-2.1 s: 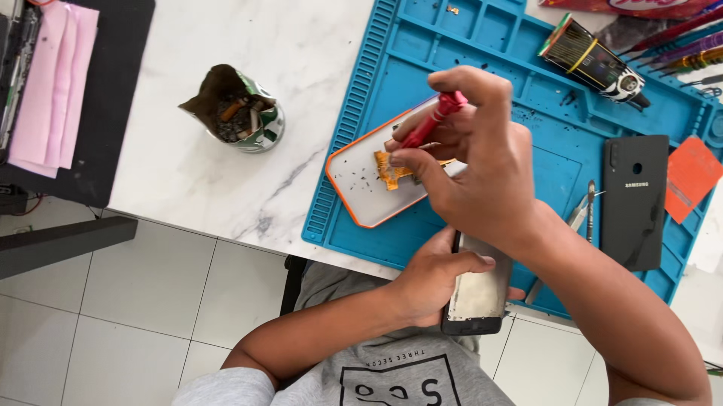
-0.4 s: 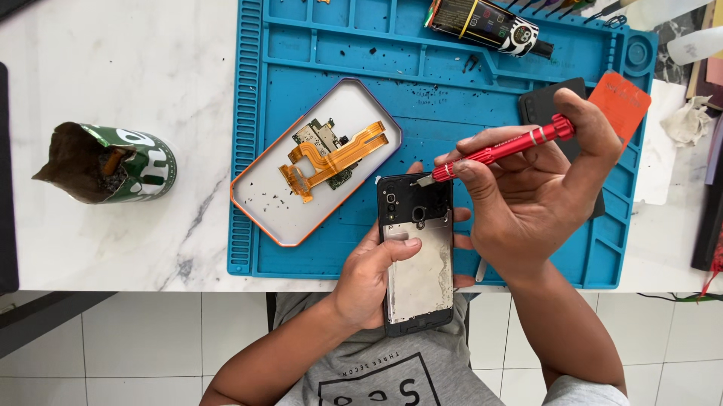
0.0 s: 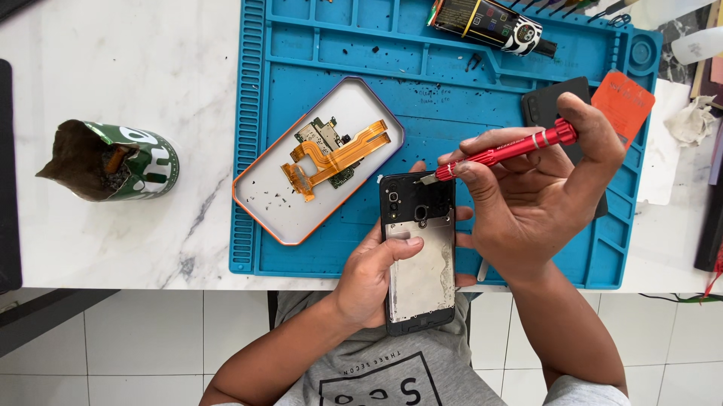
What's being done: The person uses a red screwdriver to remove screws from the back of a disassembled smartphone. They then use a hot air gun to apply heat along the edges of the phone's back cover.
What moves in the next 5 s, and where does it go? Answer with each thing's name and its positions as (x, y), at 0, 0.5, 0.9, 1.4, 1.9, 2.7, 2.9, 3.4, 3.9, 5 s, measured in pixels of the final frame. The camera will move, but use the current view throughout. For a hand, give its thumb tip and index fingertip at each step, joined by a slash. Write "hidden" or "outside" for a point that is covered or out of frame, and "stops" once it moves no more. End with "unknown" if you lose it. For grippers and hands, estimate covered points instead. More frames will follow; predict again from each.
red screwdriver: (500, 152) (460, 180) (474, 174) (470, 172) (477, 177) (473, 168) (477, 164) (348, 170) (281, 153) (521, 158)
left hand: (420, 241)/(420, 179) (423, 242)/(423, 183) (420, 241)/(422, 212) (426, 242)/(427, 190) (429, 243)/(432, 199) (429, 242)/(435, 208) (430, 244)/(430, 178) (420, 236)/(420, 188) (413, 236)/(436, 217) (412, 233)/(417, 165)
right hand: (466, 154)/(562, 107) (433, 200)/(495, 154) (431, 188)/(500, 142) (439, 176)/(497, 145) (447, 182)/(508, 143) (457, 175)/(510, 128) (448, 175)/(523, 119) (331, 186)/(356, 119) (280, 164)/(262, 118) (510, 154)/(607, 107)

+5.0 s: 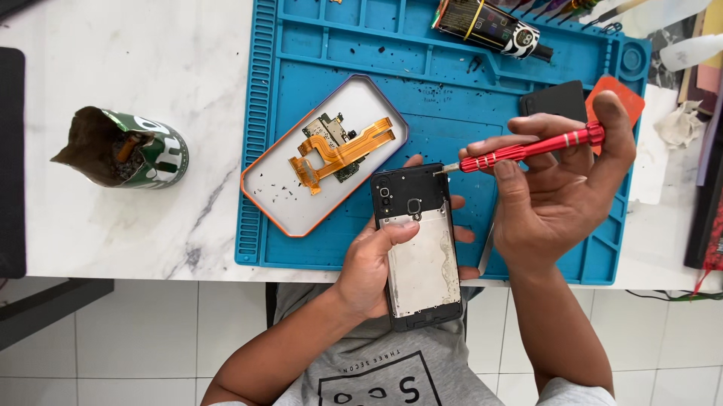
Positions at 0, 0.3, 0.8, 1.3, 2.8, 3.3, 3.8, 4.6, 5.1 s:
red screwdriver: (522, 151) (515, 150) (510, 150) (511, 150) (491, 169) (504, 156) (486, 156) (483, 142) (304, 139)
left hand: (417, 224)/(420, 160) (416, 223)/(419, 161) (415, 223)/(419, 161) (415, 223)/(419, 161) (416, 231)/(417, 198) (416, 230)/(415, 190) (424, 230)/(417, 166) (426, 231)/(435, 171) (421, 240)/(431, 209)
right hand: (511, 148)/(603, 102) (497, 151)/(587, 104) (492, 152)/(578, 106) (495, 150)/(581, 106) (487, 172)/(497, 138) (460, 162)/(515, 115) (456, 173)/(514, 109) (454, 149)/(512, 88) (293, 157)/(278, 104)

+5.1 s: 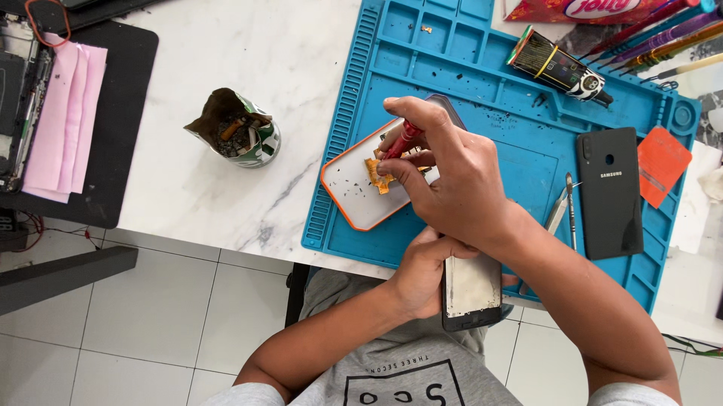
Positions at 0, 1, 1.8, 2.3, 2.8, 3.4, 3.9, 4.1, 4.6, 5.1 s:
red screwdriver: (402, 141) (606, 224) (592, 220) (570, 218) (576, 212) (569, 210) (569, 208) (570, 212) stops
smartphone with exposed metal back: (471, 268) (478, 253) (482, 252) (471, 253) (475, 254) (461, 253) (478, 255) (472, 257) (479, 256) (477, 252)
left hand: (477, 251)/(487, 225) (488, 240)/(502, 198) (493, 240)/(506, 199) (481, 239)/(484, 205) (486, 241)/(494, 206) (464, 241)/(459, 219) (489, 242)/(500, 208) (484, 242)/(487, 204) (490, 241)/(501, 206) (490, 245)/(499, 205)
right hand: (384, 157)/(392, 108) (591, 218)/(686, 199) (567, 215)/(656, 193) (550, 225)/(599, 193) (547, 209)/(596, 187) (539, 222)/(593, 181) (556, 210)/(599, 176) (543, 223)/(597, 184) (560, 216)/(585, 192) (554, 222)/(605, 193)

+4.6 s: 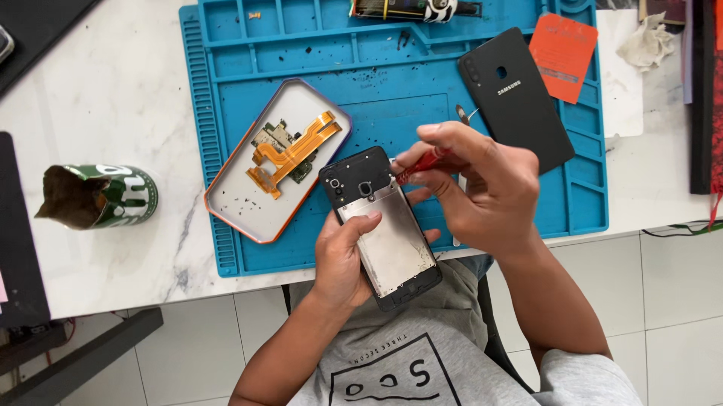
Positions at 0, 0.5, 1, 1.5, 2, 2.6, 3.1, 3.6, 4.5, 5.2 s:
red screwdriver: (421, 164) (426, 164) (475, 231) (458, 173) (348, 193) (205, 170) (203, 176) (207, 169) (345, 152) (345, 153)
smartphone with exposed metal back: (381, 228) (379, 225) (364, 236) (423, 273) (348, 291) (353, 270) (357, 267) (351, 268) (370, 252) (369, 253)
left hand: (380, 212)/(392, 168) (383, 215)/(390, 168) (363, 237)/(331, 163) (298, 349)/(383, 256) (343, 264)/(399, 250) (330, 230)/(371, 217) (337, 226)/(373, 214) (333, 229)/(374, 215) (355, 225)/(363, 189) (355, 224)/(363, 189)
right hand: (420, 165)/(423, 134) (419, 173)/(440, 129) (468, 270)/(451, 247) (472, 234)/(471, 218) (333, 251)/(321, 224) (214, 190)/(154, 127) (217, 196)/(160, 150) (212, 190)/(166, 127) (324, 163)/(360, 95) (322, 161)/(354, 101)

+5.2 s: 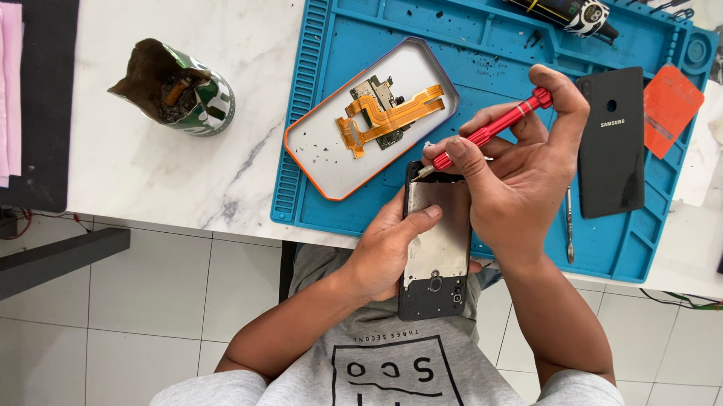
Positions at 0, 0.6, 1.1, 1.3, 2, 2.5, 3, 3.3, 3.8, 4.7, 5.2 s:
red screwdriver: (486, 133) (439, 173) (474, 164) (483, 167) (534, 236) (533, 230) (532, 230) (534, 232) (534, 231) (532, 230) (530, 189)
smartphone with exposed metal back: (436, 240) (438, 245) (440, 244) (440, 245) (450, 256) (450, 256) (450, 255) (451, 255) (451, 255) (453, 256) (436, 259)
left hand: (438, 208)/(444, 175) (442, 207)/(448, 177) (446, 206)/(460, 172) (449, 210)/(462, 181) (467, 248)/(476, 158) (467, 246)/(478, 161) (466, 245)/(479, 162) (465, 248)/(478, 161) (465, 246)/(479, 161) (466, 247)/(479, 163) (443, 247)/(457, 205)
right hand: (453, 134)/(526, 82) (434, 168)/(446, 151) (441, 171)/(491, 130) (483, 170)/(520, 129) (525, 259)/(555, 235) (515, 251)/(543, 223) (510, 252)/(538, 207) (542, 247)/(544, 219) (516, 250)/(537, 209) (530, 248)/(546, 224) (511, 181)/(619, 149)

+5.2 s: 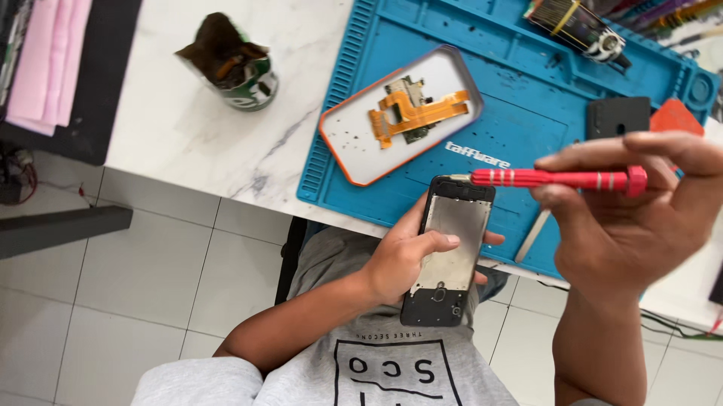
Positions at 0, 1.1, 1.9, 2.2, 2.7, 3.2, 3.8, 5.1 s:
red screwdriver: (551, 179) (391, 91) (601, 126) (604, 125) (605, 128) (610, 147) (597, 149) (589, 188)
smartphone with exposed metal back: (448, 250) (441, 250) (470, 248) (481, 238) (481, 238) (480, 237) (478, 239) (473, 233)
left hand: (458, 238)/(473, 202) (447, 235)/(461, 192) (464, 235)/(495, 162) (477, 231)/(505, 149) (479, 229)/(510, 156) (479, 226)/(508, 154) (480, 230)/(503, 154) (478, 220)/(499, 153)
right hand: (533, 173)/(636, 146) (385, 89)/(421, 50) (626, 100)/(686, 94) (614, 102)/(687, 101) (606, 107)/(689, 104) (603, 135)/(700, 145) (541, 156)/(674, 145) (536, 190)/(670, 172)

